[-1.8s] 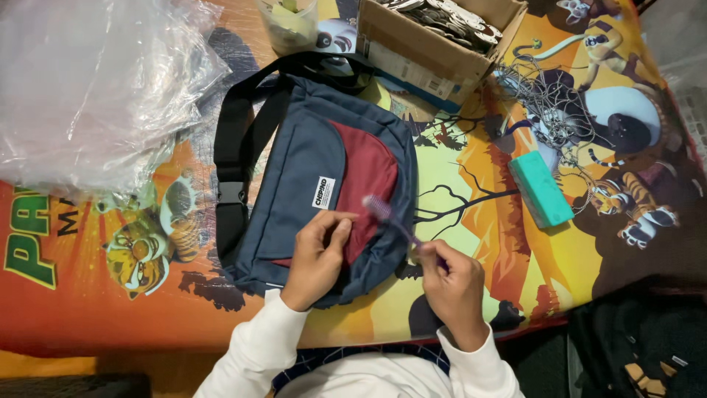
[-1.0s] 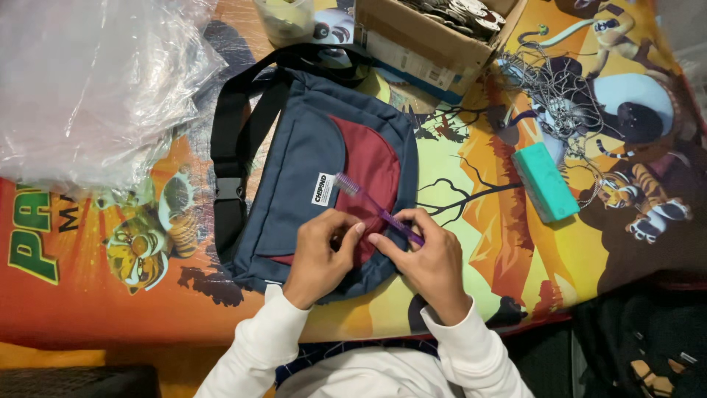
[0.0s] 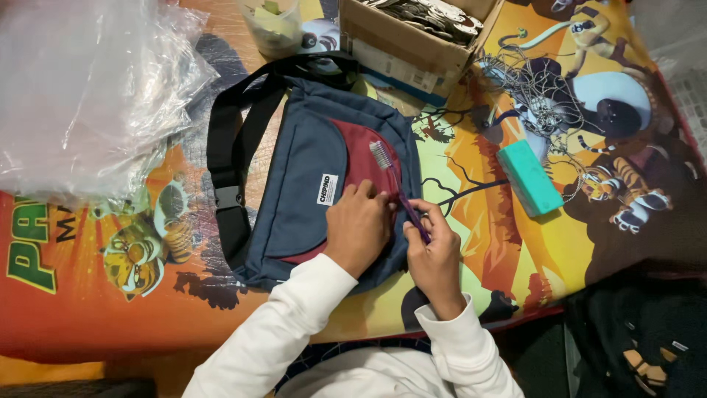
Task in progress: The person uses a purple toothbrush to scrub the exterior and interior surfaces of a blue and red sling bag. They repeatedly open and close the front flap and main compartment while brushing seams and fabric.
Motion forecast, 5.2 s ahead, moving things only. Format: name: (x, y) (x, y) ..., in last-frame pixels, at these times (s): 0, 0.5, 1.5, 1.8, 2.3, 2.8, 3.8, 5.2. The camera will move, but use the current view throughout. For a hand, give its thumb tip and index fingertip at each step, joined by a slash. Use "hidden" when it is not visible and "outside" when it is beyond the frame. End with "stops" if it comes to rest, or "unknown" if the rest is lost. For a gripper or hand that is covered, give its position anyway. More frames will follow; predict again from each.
blue and red sling bag: (334, 186) (329, 182) (329, 206) (329, 208) (332, 218) (326, 233) (324, 236) (322, 202)
purple toothbrush: (400, 192) (402, 186) (414, 165) (414, 163) (411, 200) (422, 168) (431, 161) (435, 195)
left hand: (393, 207)/(385, 203) (368, 186)/(364, 190) (396, 172)/(375, 179) (387, 178)/(380, 184) (373, 197)/(369, 204) (385, 221)/(383, 221) (373, 207)/(373, 199) (373, 202)/(385, 173)
right hand: (411, 228)/(406, 206) (413, 228)/(407, 200) (394, 202)/(419, 178) (391, 203)/(417, 183) (395, 229)/(419, 221) (391, 210)/(399, 197) (392, 205)/(403, 193) (383, 223)/(406, 209)

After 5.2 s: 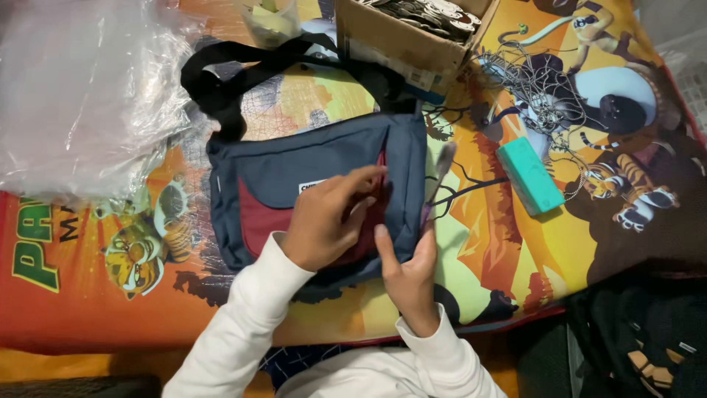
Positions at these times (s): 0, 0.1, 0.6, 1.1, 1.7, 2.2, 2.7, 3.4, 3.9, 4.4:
blue and red sling bag: (318, 201) (322, 204) (311, 208) (307, 187) (304, 185) (295, 173) (278, 178) stops
purple toothbrush: (432, 193) (418, 204) (376, 227) (325, 202) (312, 202) (325, 189) (302, 193) (280, 149) (289, 174) (292, 151)
left hand: (370, 201)/(381, 172) (362, 210)/(393, 194) (366, 256)/(372, 257) (315, 244)/(319, 226) (331, 256)/(284, 233) (284, 253)/(273, 211) (266, 237)/(260, 214) (271, 245)/(271, 216) stops
right hand: (379, 222)/(403, 208) (378, 245)/(399, 228) (388, 236)/(377, 218) (340, 227)/(341, 219) (322, 225)/(326, 231) (337, 218)/(326, 226) (321, 195)/(321, 188) (304, 151)/(301, 144) (311, 165)/(303, 163) (312, 149)/(306, 145)

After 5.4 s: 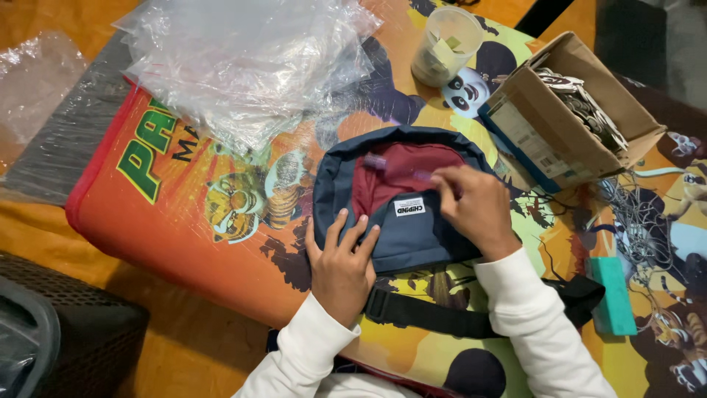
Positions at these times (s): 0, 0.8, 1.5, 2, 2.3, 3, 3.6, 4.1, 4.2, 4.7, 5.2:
blue and red sling bag: (405, 199) (408, 200) (408, 204) (407, 203) (409, 203) (407, 192) (412, 162) (418, 146) (418, 145) (437, 194) (469, 206)
purple toothbrush: (415, 172) (429, 178) (408, 192) (399, 211) (406, 197) (481, 180) (525, 261) (494, 247) (485, 236) (532, 218) (484, 249)
left hand: (359, 248)/(379, 230) (361, 250)/(379, 231) (361, 250)/(374, 241) (360, 250)/(371, 241) (360, 250)/(374, 243) (356, 231)/(361, 217) (351, 198)/(363, 177) (434, 190)/(428, 152) (438, 195)/(433, 163) (413, 227)/(420, 215) (446, 239)/(460, 196)
right hand: (435, 182)/(432, 175) (445, 187)/(441, 184) (428, 199)/(428, 196) (425, 210)/(421, 207) (430, 198)/(424, 194) (487, 197)/(497, 186) (521, 299)/(555, 302) (434, 278)/(460, 276) (429, 271)/(457, 267) (493, 253)/(534, 231) (443, 293)/(489, 297)

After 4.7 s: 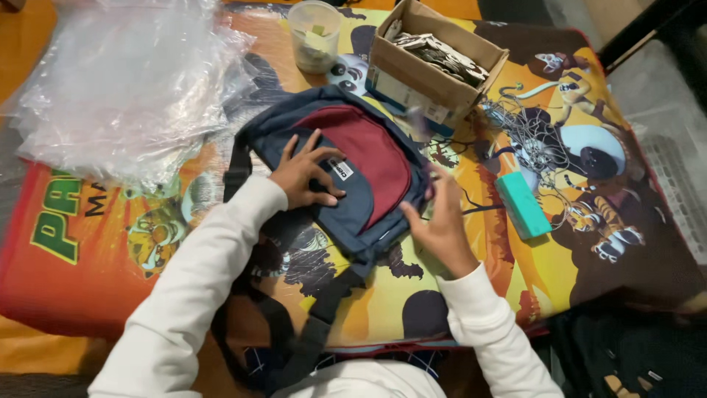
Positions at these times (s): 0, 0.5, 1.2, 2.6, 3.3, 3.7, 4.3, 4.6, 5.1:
blue and red sling bag: (342, 168) (371, 169) (369, 164) (358, 162) stops
purple toothbrush: (424, 160) (392, 200) (365, 213) (392, 203) (390, 206) (383, 229) (373, 246) (404, 236) (386, 242)
left hand: (337, 205)/(340, 193) (365, 205)/(366, 164) (342, 233)/(341, 217) (348, 208)/(345, 208) (346, 195)/(349, 193) (351, 201)/(346, 206) stops
right hand: (404, 202)/(430, 171) (368, 251)/(411, 241) (349, 253)/(383, 255) (375, 237)/(403, 244) (381, 240)/(403, 247) (410, 247)/(410, 268) (392, 261)/(390, 268) (423, 250)/(423, 255) (406, 257)/(403, 262)

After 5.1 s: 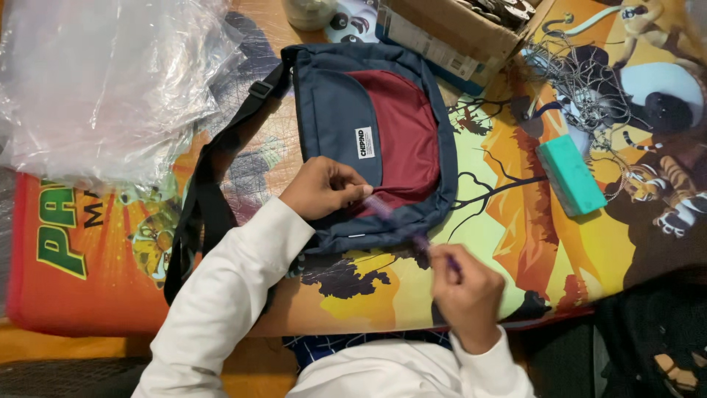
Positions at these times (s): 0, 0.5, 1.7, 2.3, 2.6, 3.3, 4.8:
purple toothbrush: (413, 234) (411, 237) (441, 180) (427, 196) (439, 212) (465, 186) (471, 197)
left hand: (370, 190)/(368, 195) (371, 191)/(369, 197) (419, 198)/(415, 182) (391, 175)/(387, 174) (393, 175)/(393, 180) stops
right hand: (437, 251)/(434, 257) (431, 248)/(436, 254) (432, 204)/(452, 196) (440, 211)/(436, 208) (458, 223)/(460, 208) (483, 203)/(478, 211) (488, 217)/(487, 200)

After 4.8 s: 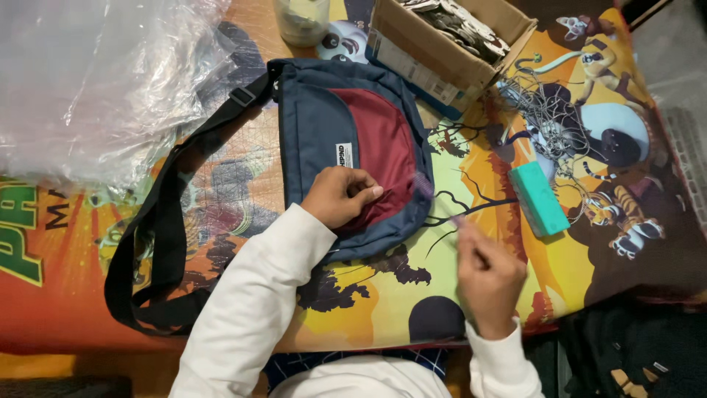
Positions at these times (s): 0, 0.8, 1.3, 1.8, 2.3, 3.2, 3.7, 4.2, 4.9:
purple toothbrush: (450, 214) (447, 222) (434, 247) (465, 211) (431, 239) (453, 201) (435, 212) (437, 196) (438, 209)
left hand: (380, 191)/(375, 196) (382, 207)/(381, 206) (385, 212)/(381, 210) (385, 206)/(385, 202) (380, 217)/(345, 218) (370, 194)/(368, 199) (365, 193)/(365, 200) (371, 199)/(367, 209) (374, 198)/(371, 206)
right hand: (464, 234)/(464, 218) (463, 241)/(461, 224) (453, 266)/(445, 253) (479, 228)/(480, 218) (450, 255)/(444, 249) (470, 217)/(470, 214) (452, 221)/(448, 217) (455, 205)/(453, 200) (455, 218)/(452, 220)

